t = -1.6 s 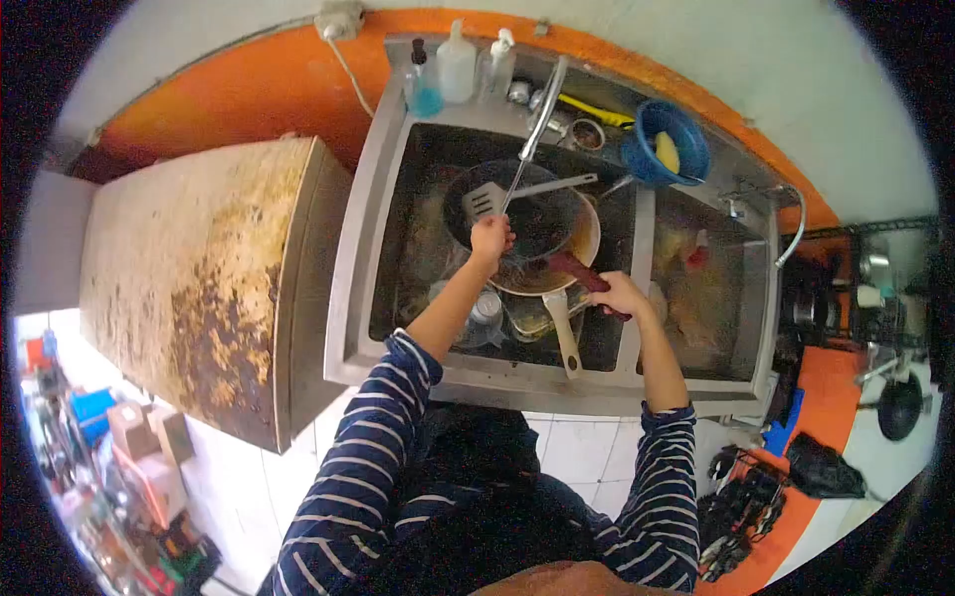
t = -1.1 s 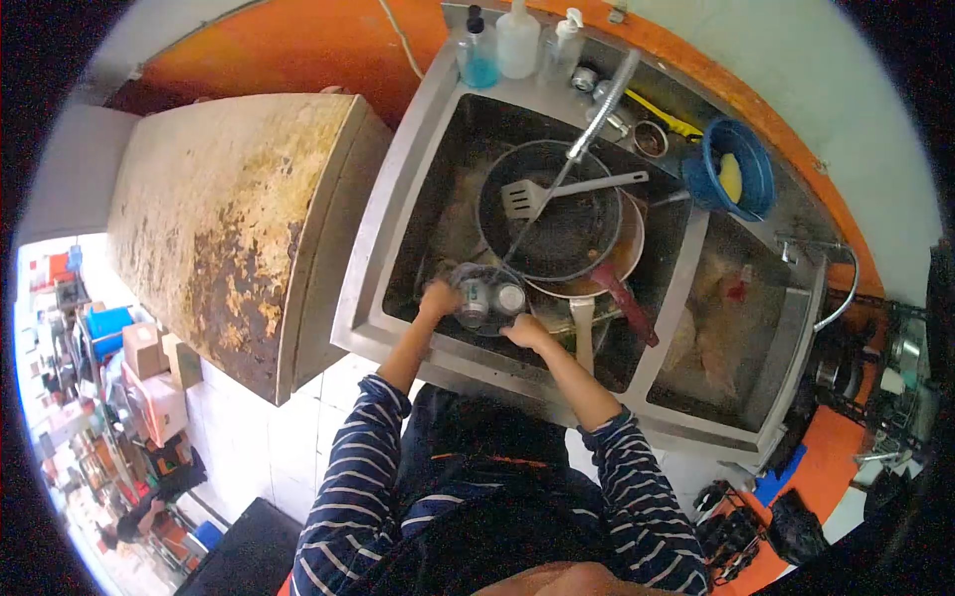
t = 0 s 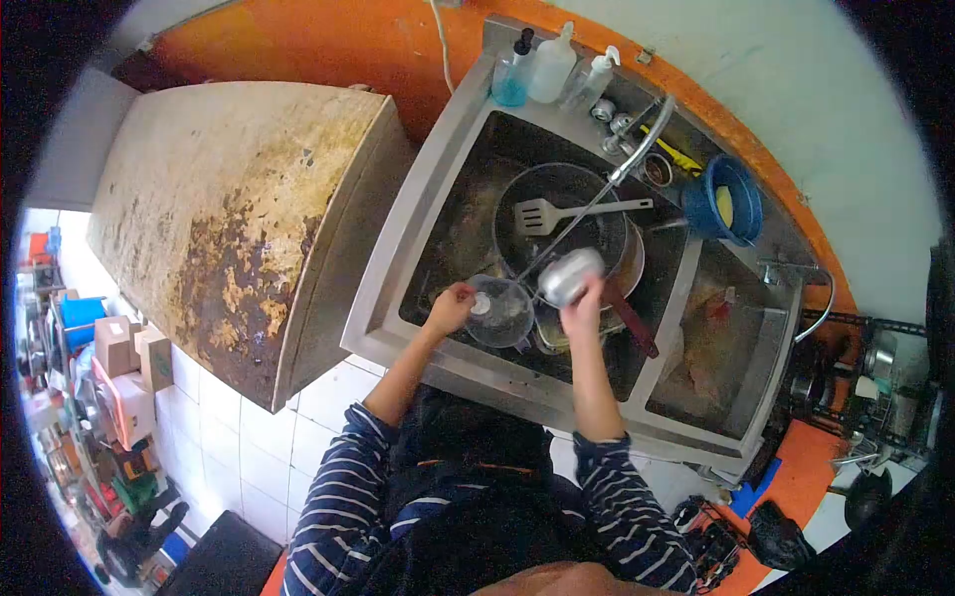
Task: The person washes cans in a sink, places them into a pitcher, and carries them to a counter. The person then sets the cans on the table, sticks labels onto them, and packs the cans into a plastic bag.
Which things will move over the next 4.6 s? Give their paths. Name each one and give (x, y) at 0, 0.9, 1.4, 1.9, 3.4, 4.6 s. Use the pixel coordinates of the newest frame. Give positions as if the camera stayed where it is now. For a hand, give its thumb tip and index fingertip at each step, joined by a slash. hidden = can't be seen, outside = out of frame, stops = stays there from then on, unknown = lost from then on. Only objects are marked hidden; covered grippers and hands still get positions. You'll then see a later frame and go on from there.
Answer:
pink-labelled can: (480, 304) hidden hidden (535, 308) (525, 325) (527, 319)
silver can with white and teal label: (569, 277) (541, 297) (450, 292) (432, 305) hidden hidden
left hand: (473, 295)/(468, 288) (527, 322)/(526, 286) (469, 303)/(439, 289) (449, 317)/(421, 295) (525, 334)/(521, 306) (519, 334)/(517, 309)
right hand: (593, 271)/(577, 258) (541, 288)/(559, 285) (507, 311)/(500, 294) (566, 288)/(537, 286) (542, 316)/(543, 303) (537, 313)/(549, 293)

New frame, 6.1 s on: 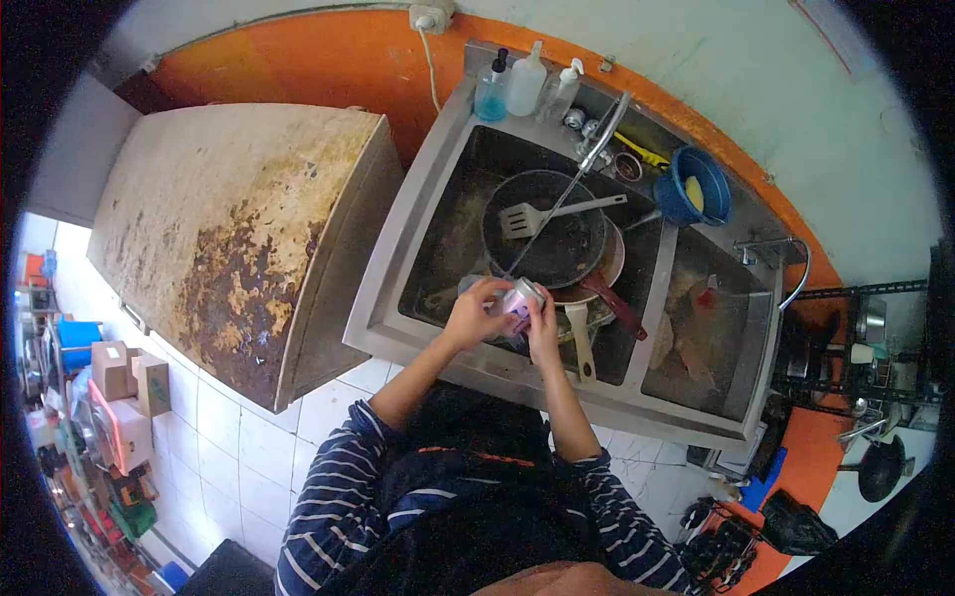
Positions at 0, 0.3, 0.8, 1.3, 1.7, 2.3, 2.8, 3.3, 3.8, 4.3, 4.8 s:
pink-labelled can: (519, 305) (512, 317) (511, 318) (518, 310) (516, 317) (524, 314) (519, 303) (471, 304) (475, 295) stops
left hand: (515, 311)/(508, 294) (502, 302)/(500, 294) (501, 305)/(501, 295) (516, 309)/(508, 289) (520, 307)/(509, 295) (519, 299)/(519, 290) (501, 295)/(498, 287) (424, 288)/(420, 291) (434, 311)/(434, 310) (428, 317)/(421, 324) (480, 304)/(471, 305)
right hand: (534, 297)/(533, 286) (527, 306)/(529, 290) (528, 307)/(528, 292) (534, 301)/(537, 287) (534, 306)/(534, 292) (544, 305)/(544, 290) (533, 292)/(535, 287) (487, 319)/(496, 296) (489, 324)/(474, 318) (503, 303)/(501, 293) (524, 324)/(532, 308)

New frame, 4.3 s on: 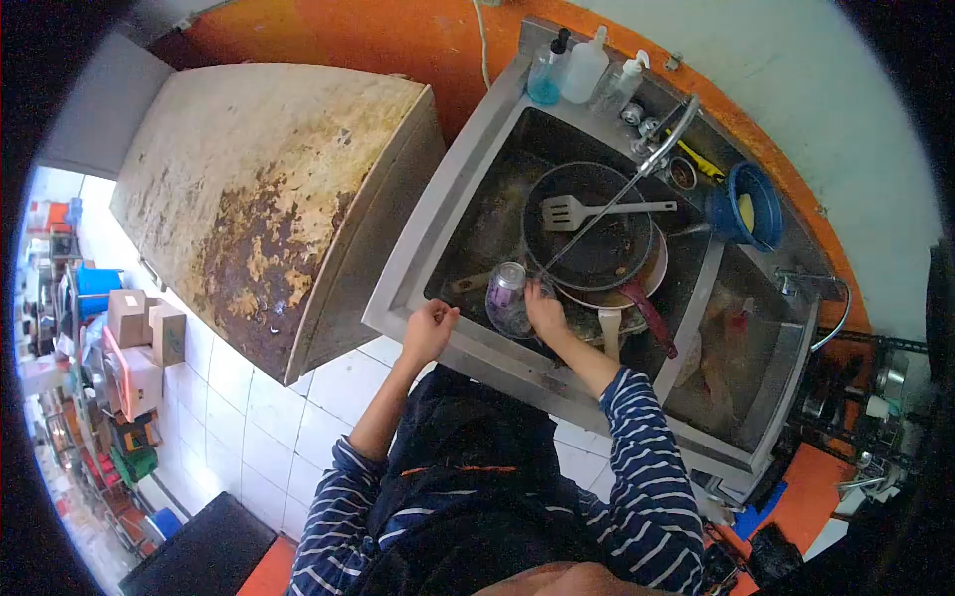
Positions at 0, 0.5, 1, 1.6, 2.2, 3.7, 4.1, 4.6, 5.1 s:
pink-labelled can: (506, 285) (506, 285) (506, 285) (506, 285) (506, 285) (506, 285) (518, 290) (535, 298) (553, 307)
silver can with white and teal label: (539, 289) (552, 316) (565, 321) (559, 317) (561, 315) (574, 318) (519, 305) (503, 292) (503, 292)
left hand: (454, 308)/(447, 314) (511, 303)/(502, 301) (563, 351)/(551, 302) (561, 339)/(555, 303) (567, 333)/(561, 297) (525, 276)/(524, 279) (483, 295)/(487, 297) (467, 303)/(466, 312) (490, 301)/(500, 299)
right hand: (535, 299)/(534, 288) (556, 330)/(566, 312) (581, 324)/(558, 307) (589, 309)/(555, 296) (587, 304)/(558, 291) (607, 306)/(572, 294) (509, 318)/(523, 281) (530, 337)/(539, 304) (580, 309)/(561, 300)

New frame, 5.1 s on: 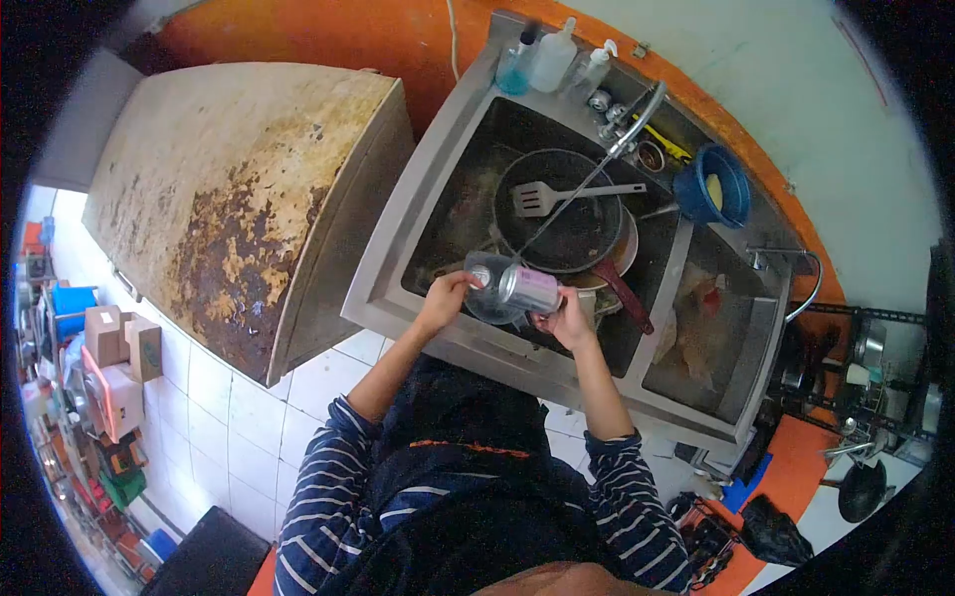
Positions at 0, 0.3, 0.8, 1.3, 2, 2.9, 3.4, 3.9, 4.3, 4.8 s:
pink-labelled can: (530, 289) (524, 293) (518, 296) (494, 306) (494, 306) (494, 306) (494, 306) hidden hidden hidden
silver can with white and teal label: (479, 277) (479, 277) (479, 277) (479, 277) (494, 270) (494, 275) (493, 277) (476, 274) (470, 265) (468, 259)
left hand: (468, 286)/(477, 284) (521, 308)/(517, 280) (459, 275)/(439, 256) (431, 307)/(421, 303) (496, 289)/(489, 268) (483, 280)/(479, 275) (491, 299)/(484, 269) (476, 303)/(465, 264) (472, 298)/(451, 262) (474, 286)/(444, 257)
right hand: (557, 289)/(537, 282) (545, 313)/(544, 270) (508, 306)/(523, 279) (512, 290)/(510, 286) (495, 285)/(497, 278) (507, 300)/(499, 292) (517, 291)/(508, 280) (468, 286)/(468, 281) (477, 301)/(476, 287) (475, 286)/(477, 276)

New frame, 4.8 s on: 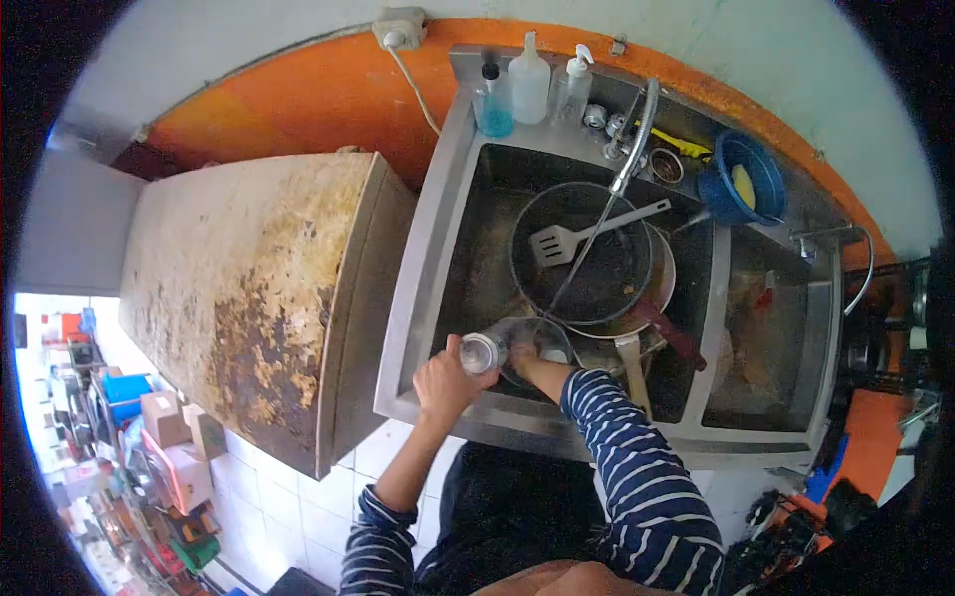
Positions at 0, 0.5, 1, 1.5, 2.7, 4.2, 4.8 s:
silver can with white and teal label: (476, 355) (465, 350) hidden hidden hidden (511, 355) (511, 355)
silver can with white and teal label: (551, 358) (520, 352) (575, 376) (568, 374) (578, 383) (556, 359) (551, 365)
left hand: (495, 373)/(457, 348) (483, 368)/(444, 346) (564, 366)/(548, 350) (553, 411)/(553, 362) (566, 419)/(573, 390) (482, 349)/(482, 351) (492, 356)/(522, 346)
right hand: (514, 344)/(515, 332) (519, 372)/(513, 332) (581, 406)/(603, 360) (569, 407)/(591, 355) (565, 409)/(595, 364) (545, 368)/(571, 343) (498, 367)/(499, 330)

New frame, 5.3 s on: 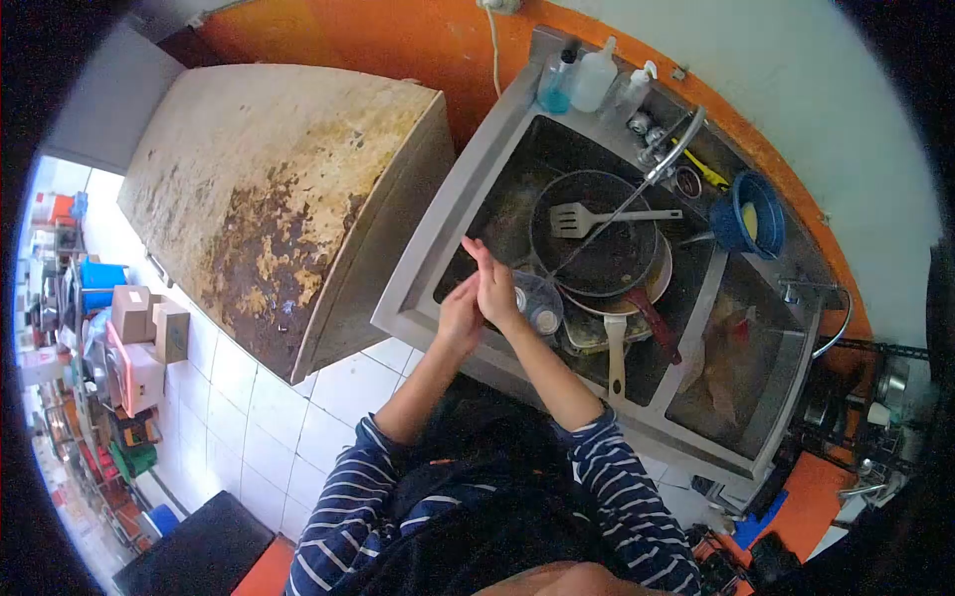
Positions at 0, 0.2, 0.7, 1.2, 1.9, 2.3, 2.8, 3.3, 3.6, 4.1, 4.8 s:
clear plastic pitcher: (531, 307) (531, 307) (531, 307) (531, 307) (527, 308) (528, 308) (534, 298) (574, 298) (599, 305) (638, 290) (661, 297)
pink-labelled can: hidden hidden hidden hidden hidden hidden hidden hidden hidden (676, 288) (696, 287)
silver can with white and teal label: (510, 305) (510, 305) (510, 305) (510, 305) (510, 305) (510, 305) (509, 299) (552, 282) hidden hidden hidden
silver can with white and teal label: (546, 320) (546, 320) (546, 320) (546, 320) (546, 320) (546, 320) (551, 316) (582, 285) (583, 278) (610, 276) (621, 286)
left hand: (479, 278)/(491, 270) (450, 231)/(455, 228) (423, 185)/(423, 190) (576, 226)/(580, 242) (509, 288)/(499, 296) (501, 293)/(497, 292) (507, 280)/(494, 273) (577, 295)/(555, 261) (589, 282)/(587, 278) (582, 246)/(619, 261) (589, 296)/(581, 293)
right hand: (481, 251)/(469, 238) (500, 227)/(484, 215) (580, 228)/(573, 253) (659, 176)/(665, 172) (624, 244)/(623, 244) (542, 330)/(543, 327) (548, 345)/(573, 312) (573, 338)/(607, 302) (586, 332)/(603, 286) (595, 317)/(591, 286) (571, 317)/(572, 310)

